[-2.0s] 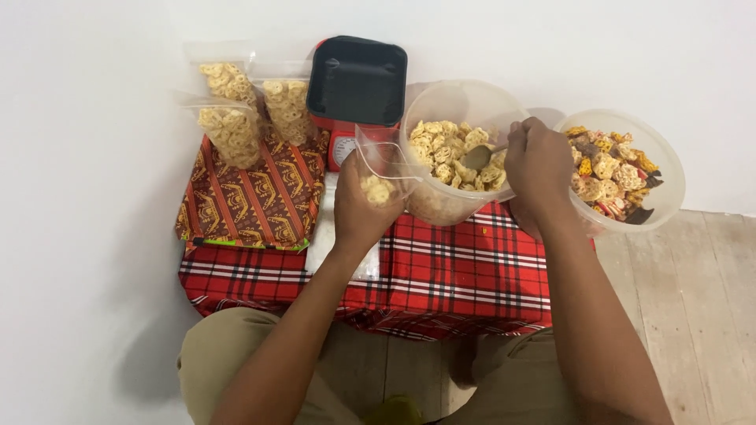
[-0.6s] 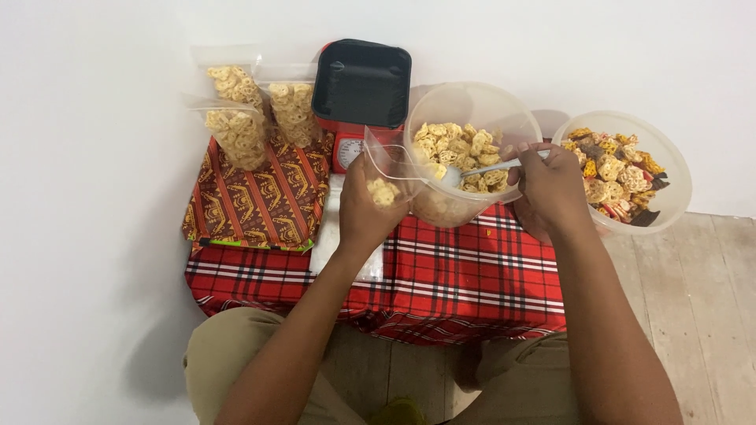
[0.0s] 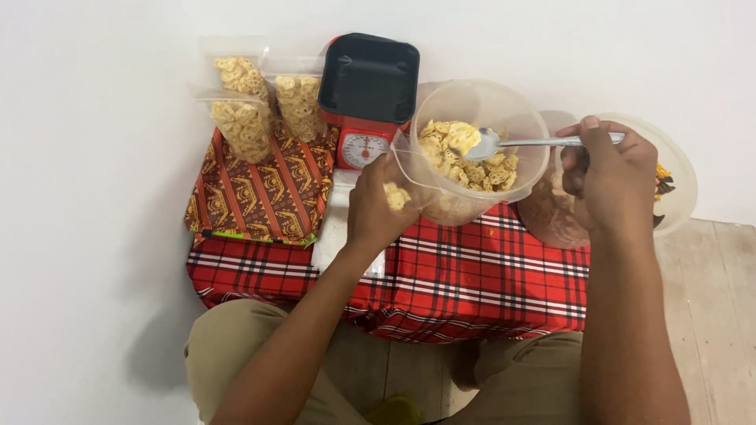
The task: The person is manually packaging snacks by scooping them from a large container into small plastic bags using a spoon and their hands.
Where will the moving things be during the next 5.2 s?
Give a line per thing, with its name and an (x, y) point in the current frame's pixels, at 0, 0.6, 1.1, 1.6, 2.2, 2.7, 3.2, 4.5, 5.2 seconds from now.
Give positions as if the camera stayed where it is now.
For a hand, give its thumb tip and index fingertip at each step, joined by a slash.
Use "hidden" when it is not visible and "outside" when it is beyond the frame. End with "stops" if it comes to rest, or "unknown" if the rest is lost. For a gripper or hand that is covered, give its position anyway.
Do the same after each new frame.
clear zip bag partly filled with snacks: (408, 182) (419, 201) (429, 223) (426, 221) (426, 223) (428, 223) (428, 224) stops
metal spoon: (526, 143) (436, 205) (450, 210) (439, 221) (447, 224) (447, 214) (439, 214) (484, 145) (480, 147)
left hand: (425, 202)/(388, 155) (449, 228)/(406, 175) (441, 256)/(406, 200) (447, 242)/(403, 213) (444, 243)/(401, 217) (444, 244)/(403, 219) (445, 245)/(404, 219) (444, 249)/(402, 221) (451, 250)/(404, 221)
right hand: (593, 119)/(571, 131) (441, 191)/(448, 199) (467, 205)/(467, 209) (445, 207)/(446, 213) (462, 213)/(466, 217) (460, 208)/(462, 213) (449, 210)/(448, 210) (501, 121)/(502, 137) (513, 120)/(501, 141)

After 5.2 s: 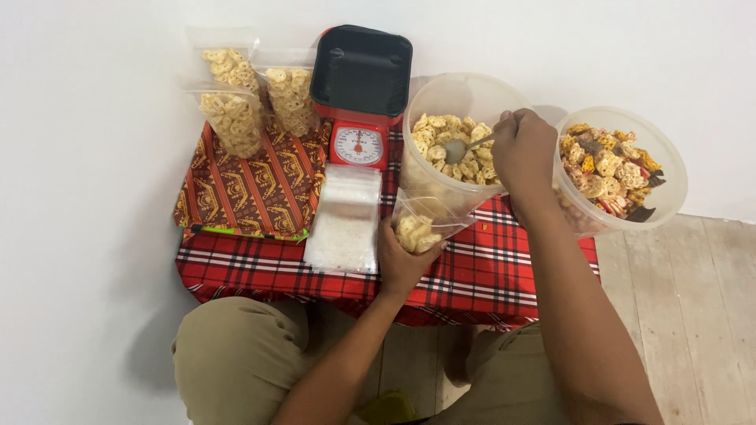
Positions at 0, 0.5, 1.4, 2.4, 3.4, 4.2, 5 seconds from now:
metal spoon: (476, 143) (466, 147) (506, 179) (454, 219) (433, 223) (431, 221) (437, 213)
right hand: (509, 116)/(496, 136) (496, 124)/(480, 144) (555, 158)/(537, 170) (461, 211)/(463, 210) (452, 222)/(452, 230) (448, 220)/(447, 224) (452, 213)/(454, 217)

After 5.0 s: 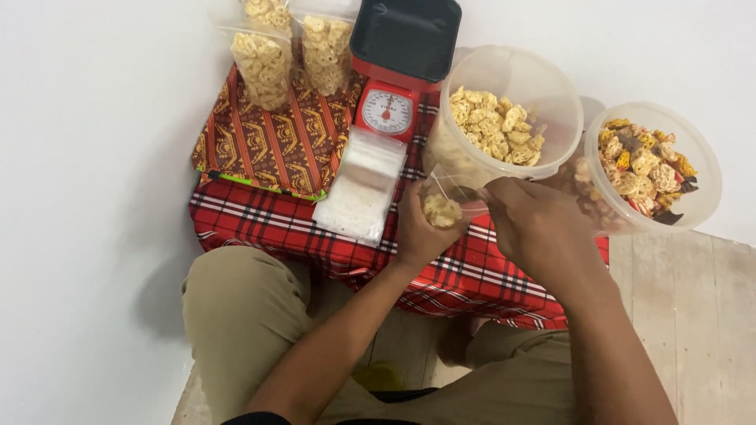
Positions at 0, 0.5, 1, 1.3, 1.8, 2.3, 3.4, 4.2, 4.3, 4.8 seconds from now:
metal spoon: (472, 194) (484, 192) (524, 105) (509, 115) (517, 136) (533, 142) (472, 177) (462, 187) (457, 191) (459, 194)
right hand: (489, 195)/(490, 199) (520, 200)/(500, 190) (539, 101)/(546, 101) (541, 92)/(532, 110) (559, 113)/(543, 122) (583, 127)/(564, 135) (501, 162)/(490, 178) (484, 164)/(479, 184) (477, 170)/(473, 186) (477, 193)/(478, 194)

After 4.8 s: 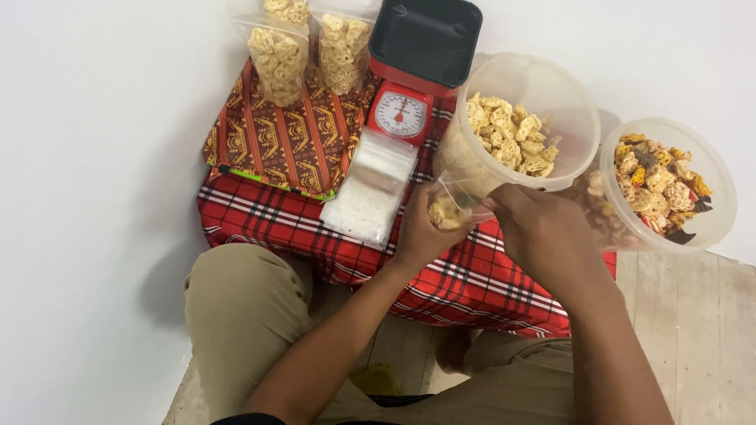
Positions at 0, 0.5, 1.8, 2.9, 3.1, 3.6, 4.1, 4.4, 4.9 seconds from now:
metal spoon: (475, 203) (535, 181) (532, 144) (554, 158) (566, 163) (522, 176) (500, 200) (504, 200) (485, 206)
right hand: (494, 203)/(494, 205) (566, 218)/(572, 190) (562, 125)/(553, 139) (608, 153)/(588, 153) (627, 150)/(609, 155) (551, 174)/(546, 174) (523, 197)/(517, 196) (528, 201)/(525, 205) (501, 203)/(498, 205)

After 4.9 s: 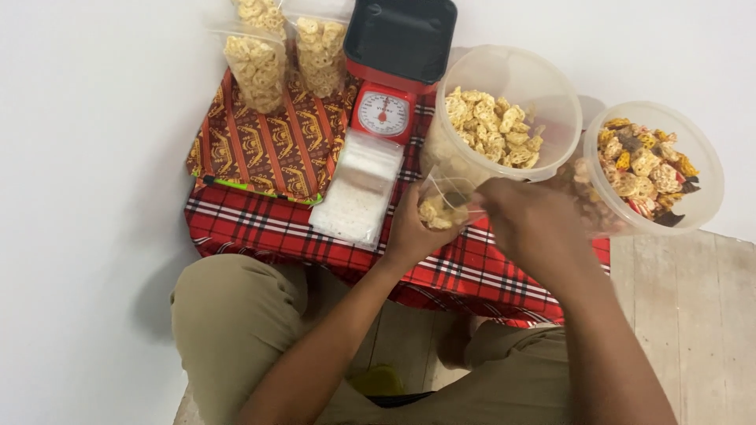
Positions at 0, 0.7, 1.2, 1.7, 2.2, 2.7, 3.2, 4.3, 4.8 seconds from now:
metal spoon: (467, 201) (465, 206) (588, 114) (515, 124) (506, 126) (518, 122) (519, 138) (530, 172) (469, 202)
left hand: (467, 227)/(437, 188) (467, 228)/(435, 188) (460, 229)/(433, 191) (465, 239)/(435, 190) (467, 236)/(435, 193) (467, 235)/(434, 195) (463, 232)/(432, 190) (457, 224)/(427, 176) (455, 225)/(430, 184)
right hand: (483, 197)/(480, 199) (487, 207)/(487, 210) (635, 134)/(626, 118) (533, 102)/(537, 113) (522, 106)/(523, 114) (557, 105)/(537, 118) (560, 113)/(538, 128) (589, 171)/(564, 168) (495, 196)/(489, 194)

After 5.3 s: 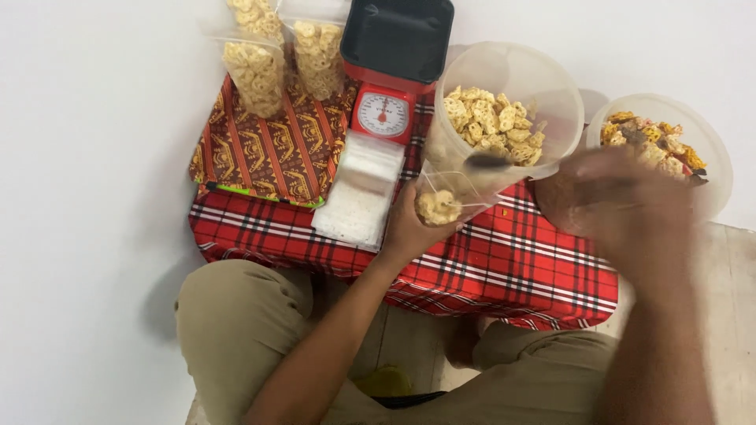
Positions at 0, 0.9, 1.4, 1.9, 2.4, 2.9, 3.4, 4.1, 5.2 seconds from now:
clear zip bag partly filled with snacks: (445, 198) (415, 150) (416, 150) (419, 153) (421, 153) (419, 149) (418, 149) (428, 163) (427, 174)
metal spoon: (520, 164) (479, 78) (562, 84) (555, 125) (544, 114) (516, 123) (521, 141) (523, 125) (534, 126)
left hand: (459, 229)/(428, 185) (435, 190)/(400, 150) (437, 190)/(403, 153) (445, 194)/(409, 148) (446, 196)/(409, 149) (443, 192)/(406, 149) (441, 191)/(404, 148) (446, 202)/(411, 154) (443, 208)/(414, 166)
right hand: (566, 187)/(565, 194) (502, 79)/(488, 67) (589, 79)/(572, 74) (581, 78)/(586, 98) (590, 68)/(573, 91) (539, 88)/(527, 111) (527, 112)/(532, 121) (562, 86)/(547, 112) (604, 101)/(572, 115)

